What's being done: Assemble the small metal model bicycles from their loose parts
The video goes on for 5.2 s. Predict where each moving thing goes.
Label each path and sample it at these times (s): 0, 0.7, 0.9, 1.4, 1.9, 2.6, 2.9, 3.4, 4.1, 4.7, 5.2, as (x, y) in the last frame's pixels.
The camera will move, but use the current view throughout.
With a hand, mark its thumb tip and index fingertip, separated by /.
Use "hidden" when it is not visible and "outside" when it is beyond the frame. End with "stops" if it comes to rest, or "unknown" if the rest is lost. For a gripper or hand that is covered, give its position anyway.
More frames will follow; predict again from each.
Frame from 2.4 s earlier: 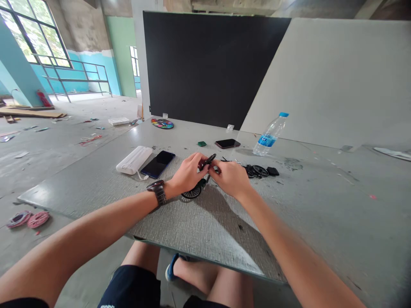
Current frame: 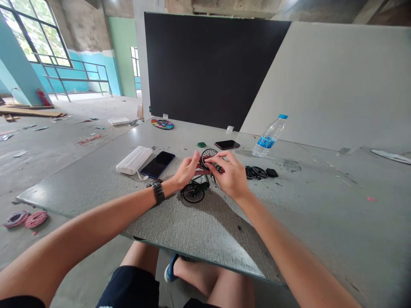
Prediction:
small black screwdriver: (218, 168) (221, 165) (221, 163) (221, 164) (222, 163) (224, 164) (226, 165) (225, 166) (224, 167) (218, 168) (218, 168)
left hand: (199, 150)/(208, 164) (212, 165)/(208, 168) (212, 165)/(208, 168) (211, 164)/(208, 168) (211, 164)/(208, 167) (206, 161)/(209, 158) (206, 162)/(203, 150) (200, 151)/(202, 156) (198, 149)/(201, 158) (199, 153)/(201, 154) (200, 155)/(202, 155)
right hand: (210, 163)/(207, 161) (213, 161)/(211, 162) (214, 160)/(212, 163) (213, 160)/(212, 162) (213, 160)/(212, 162) (212, 160)/(213, 157) (213, 159)/(215, 159) (218, 155)/(220, 158) (214, 160)/(212, 160) (207, 166)/(208, 158) (210, 166)/(210, 166)

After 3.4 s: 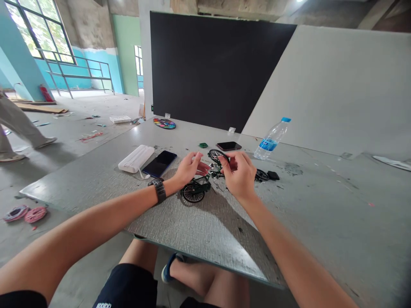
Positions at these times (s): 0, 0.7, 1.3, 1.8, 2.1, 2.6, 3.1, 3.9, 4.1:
spoked front wheel with green fork: (218, 157) (209, 159) (205, 163) (206, 165) (208, 165) (209, 167) (214, 168) stops
small black screwdriver: (227, 167) (226, 168) (220, 170) (220, 169) (219, 170) hidden hidden hidden hidden
left hand: (202, 152)/(204, 157) (200, 150)/(203, 159) (201, 154)/(203, 155) (202, 156)/(204, 155) (205, 160)/(206, 156) (207, 161)/(207, 157) (214, 171)/(212, 159) (214, 169)/(210, 161) (213, 166)/(210, 161)
right hand: (221, 156)/(223, 159) (217, 162)/(215, 161) (209, 166)/(210, 159) (212, 166)/(212, 167) (211, 167)/(212, 167) (208, 172)/(206, 173) (213, 165)/(212, 166) stops

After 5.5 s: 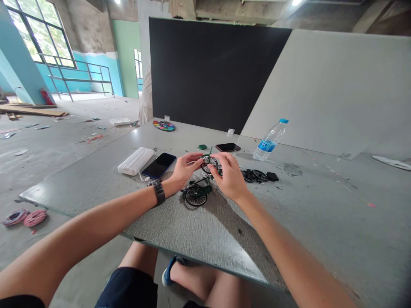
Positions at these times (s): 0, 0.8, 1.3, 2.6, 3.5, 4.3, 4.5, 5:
green model bicycle frame with rear wheel: (197, 192) (197, 192) (197, 191) (197, 181) (196, 178) (198, 182) stops
spoked front wheel with green fork: (209, 164) (208, 159) (218, 165) (229, 160) (222, 167) stops
left hand: (204, 160)/(203, 155) (201, 158)/(200, 159) (211, 168)/(210, 168) (203, 164)/(204, 163) (201, 158)/(202, 157) (207, 163)/(208, 166) (205, 162)/(206, 165) (204, 161)/(205, 164)
right hand: (212, 165)/(211, 157) (216, 162)/(213, 152) (211, 164)/(211, 160) (221, 158)/(223, 154) (213, 164)/(215, 159) (212, 163)/(215, 160) (211, 165)/(218, 156) (216, 159)/(218, 156)

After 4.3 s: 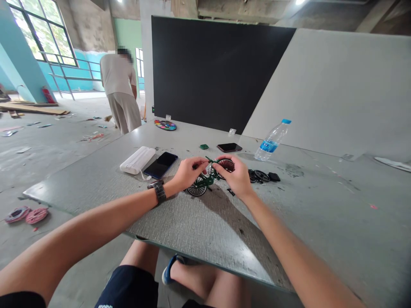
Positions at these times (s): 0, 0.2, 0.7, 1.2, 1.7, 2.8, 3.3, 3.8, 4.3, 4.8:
right hand: (214, 163)/(217, 160) (213, 165)/(220, 156) (218, 159)/(220, 156) (210, 169)/(213, 152) (221, 160)/(216, 169) (225, 156)/(226, 172) (229, 155)/(220, 169) (224, 157)/(212, 160) (212, 169)/(216, 150) (210, 169)/(217, 151)

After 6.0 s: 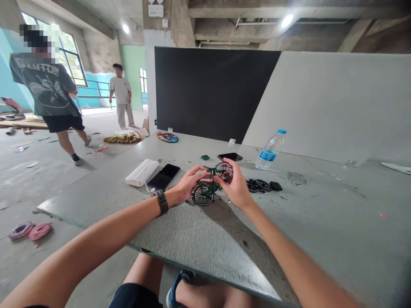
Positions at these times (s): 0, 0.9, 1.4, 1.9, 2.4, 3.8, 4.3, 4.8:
green model bicycle frame with rear wheel: (205, 191) (204, 188) (203, 188) (203, 189) (202, 190) (206, 190) (206, 190) (202, 172)
spoked front wheel with green fork: (223, 172) (223, 170) (221, 169) (220, 169) (219, 169) (220, 167) (220, 168) (213, 155)
left hand: (209, 170)/(206, 173) (209, 171)/(205, 172) (208, 169)/(204, 171) (208, 169)/(205, 171) (208, 169)/(204, 171) (211, 172)/(210, 173) (212, 175)/(211, 176) (211, 171)/(209, 166)
right hand: (215, 175)/(223, 159) (216, 174)/(224, 160) (214, 176)/(222, 163) (214, 176)/(220, 166) (215, 176)/(219, 167) (216, 175)/(217, 166) (217, 174)/(222, 157) (219, 173)/(220, 161)

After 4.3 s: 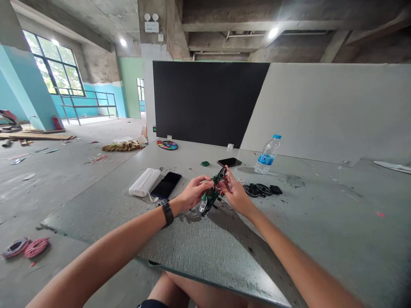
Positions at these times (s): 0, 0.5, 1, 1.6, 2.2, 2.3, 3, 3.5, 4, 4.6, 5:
green model bicycle frame with rear wheel: (209, 198) (204, 180) (199, 179) (198, 180) (200, 180) stops
spoked front wheel with green fork: (221, 175) (214, 163) (208, 170) (206, 169) (209, 170) (209, 170) (209, 171) (210, 170) (209, 172) stops
left hand: (214, 182)/(212, 183) (213, 179)/(210, 173) (209, 181)/(207, 176) (207, 180)/(205, 177) (209, 181)/(206, 177) (209, 181)/(207, 178) (209, 181)/(207, 177) (209, 181)/(207, 178) (210, 182)/(207, 178) stops
right hand: (219, 181)/(222, 164) (220, 180)/(220, 168) (224, 188)/(220, 188) (225, 191)/(221, 189) (222, 188)/(218, 187) (221, 188)/(218, 188) (218, 183)/(215, 177) (215, 186)/(213, 180) (216, 183)/(214, 180) (219, 185)/(213, 185) (221, 185)/(212, 186)

